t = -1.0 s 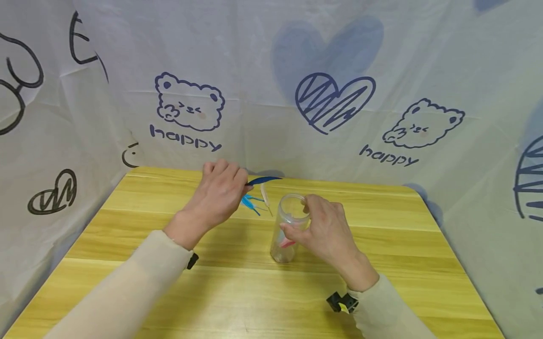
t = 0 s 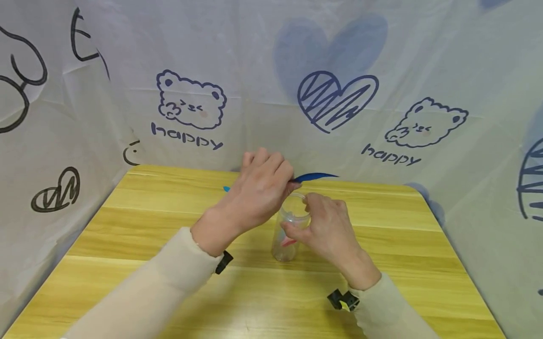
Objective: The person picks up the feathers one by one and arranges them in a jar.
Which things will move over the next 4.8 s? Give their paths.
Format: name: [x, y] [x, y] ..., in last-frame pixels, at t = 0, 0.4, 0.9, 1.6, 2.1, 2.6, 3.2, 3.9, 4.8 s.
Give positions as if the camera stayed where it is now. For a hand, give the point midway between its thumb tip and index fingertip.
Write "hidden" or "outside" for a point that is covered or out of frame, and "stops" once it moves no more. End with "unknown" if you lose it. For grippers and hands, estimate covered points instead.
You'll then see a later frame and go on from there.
dark blue feather: [312, 176] [320, 182] [318, 189] [310, 193] hidden hidden hidden hidden hidden
magenta feather: hidden [199, 227] [199, 227] [199, 227] [199, 227] [199, 227] [199, 227] [199, 227] [220, 229]
left hand: [287, 183] [295, 189] [296, 198] [289, 203] [289, 202] [287, 196] [235, 193] [195, 219] [210, 224]

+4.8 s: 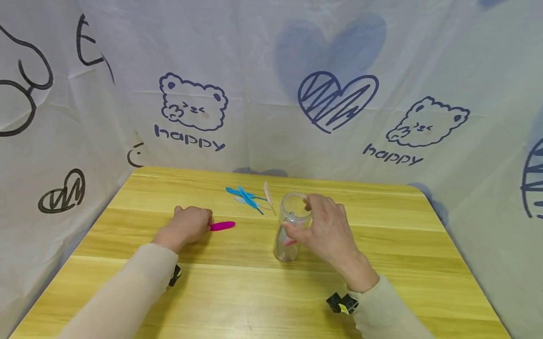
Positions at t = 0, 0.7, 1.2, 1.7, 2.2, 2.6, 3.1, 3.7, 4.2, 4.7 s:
magenta feather: [221, 226] [237, 226] [239, 224] [249, 198] [261, 183] [280, 172] [319, 185] [333, 185] [308, 195] [306, 195]
left hand: [212, 225] [229, 224] [229, 223] [242, 201] [251, 188] [267, 180] [298, 185] [312, 191] [293, 203] [293, 204]

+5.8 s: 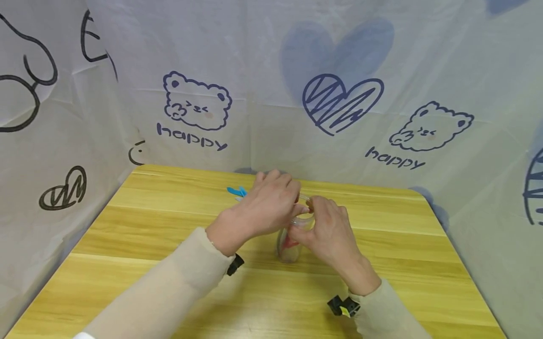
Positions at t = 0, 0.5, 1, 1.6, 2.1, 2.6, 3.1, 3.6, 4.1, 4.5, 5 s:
bright blue feather: [249, 198] [249, 198] [249, 198] [254, 201] [269, 211] [251, 223] [251, 222] [251, 230] [252, 223] [261, 206] [266, 192]
left hand: [294, 205] [266, 178] [257, 204] [269, 224] [251, 232] [230, 228] [237, 222] [237, 223] [236, 221] [247, 209] [253, 197]

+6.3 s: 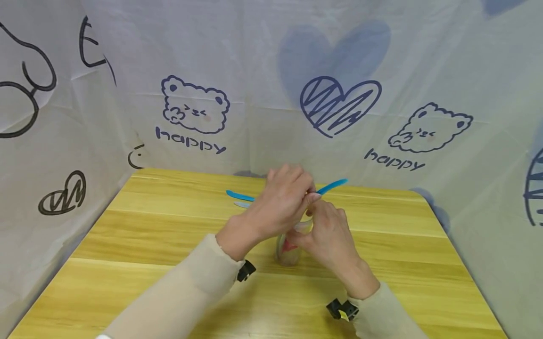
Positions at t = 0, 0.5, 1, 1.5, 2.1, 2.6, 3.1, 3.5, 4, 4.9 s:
bright blue feather: [332, 186] [310, 194] [305, 194] [303, 199] [282, 242] stops
pale blue feather: [243, 205] [243, 205] [243, 205] [243, 205] [243, 205] [243, 205] [243, 205] [243, 205] [243, 205] [234, 212]
left hand: [309, 195] [293, 206] [291, 208] [291, 208] [289, 205] [275, 189] [243, 199] [254, 214] [262, 216] [255, 223]

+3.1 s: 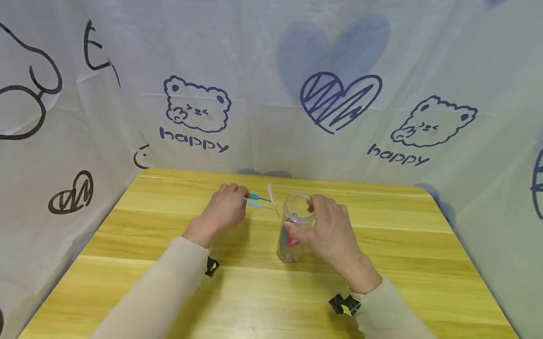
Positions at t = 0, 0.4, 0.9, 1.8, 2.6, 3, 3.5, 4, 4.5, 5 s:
pale blue feather: [253, 204] [253, 204] [253, 204] [235, 206] [235, 225] [240, 225] [243, 231] [245, 221] [244, 203] [257, 186]
left hand: [246, 197] [257, 211] [265, 214] [258, 220] [230, 226] [234, 223] [236, 224] [235, 219] [244, 204] [254, 188]

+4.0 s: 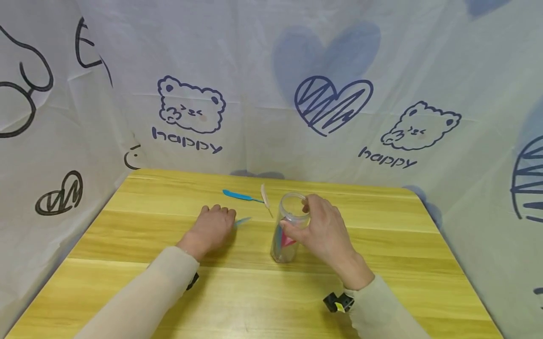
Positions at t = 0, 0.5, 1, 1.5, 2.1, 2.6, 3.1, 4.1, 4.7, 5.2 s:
pale blue feather: [242, 220] [244, 202] [263, 183] [289, 176] [321, 190] [318, 193] [301, 194] hidden hidden hidden
left hand: [229, 220] [238, 205] [249, 188] [274, 182] [301, 189] [300, 200] [288, 203] [286, 205] [287, 202] [275, 184]

